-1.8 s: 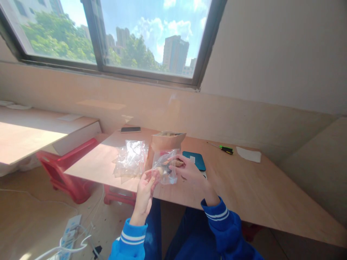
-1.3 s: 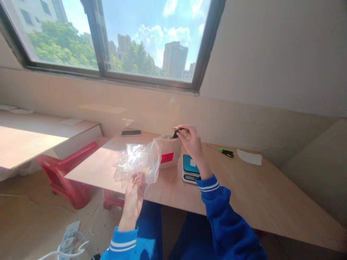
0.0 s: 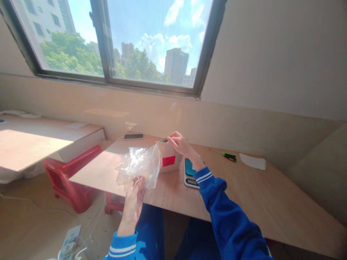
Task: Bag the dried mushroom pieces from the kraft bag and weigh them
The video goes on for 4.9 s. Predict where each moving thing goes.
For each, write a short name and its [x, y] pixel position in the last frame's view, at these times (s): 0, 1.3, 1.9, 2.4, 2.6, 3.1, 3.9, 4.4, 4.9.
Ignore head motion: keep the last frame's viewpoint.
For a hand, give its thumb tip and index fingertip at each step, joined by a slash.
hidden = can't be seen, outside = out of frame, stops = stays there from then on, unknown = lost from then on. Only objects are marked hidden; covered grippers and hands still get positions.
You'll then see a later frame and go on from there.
clear plastic zip bag: [145, 168] [163, 173] [135, 164] stops
small dried mushroom bits: hidden [159, 179] [169, 139] [169, 141] [169, 141] hidden hidden hidden hidden
left hand: [144, 178]/[140, 176] [153, 181]/[147, 177] [129, 179]/[125, 176] [128, 162]/[121, 157] [131, 158]/[125, 150] [143, 160]/[142, 157] [158, 181]/[158, 176] [158, 184]/[159, 180] [160, 174]/[156, 164]
right hand: [169, 138]/[168, 146] [155, 177]/[154, 176] [172, 139]/[171, 143] [172, 138]/[174, 143] [172, 137]/[173, 143] [189, 138]/[182, 138] [201, 183]/[209, 173] [209, 177]/[211, 173] [215, 180]/[215, 179]

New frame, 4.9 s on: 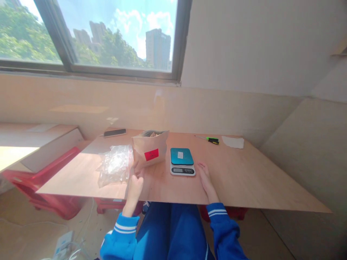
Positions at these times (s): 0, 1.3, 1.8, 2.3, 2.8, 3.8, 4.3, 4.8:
dried mushroom with dark cap and pale stem: hidden hidden hidden hidden hidden [153, 130] [183, 140] [179, 152]
right hand: [199, 165]/[199, 163] [193, 166]/[194, 163] [190, 168]/[194, 163] [191, 167]/[196, 163] [187, 134]/[183, 133] [153, 130]/[153, 130] [183, 140]/[183, 141] [175, 140]/[172, 140]

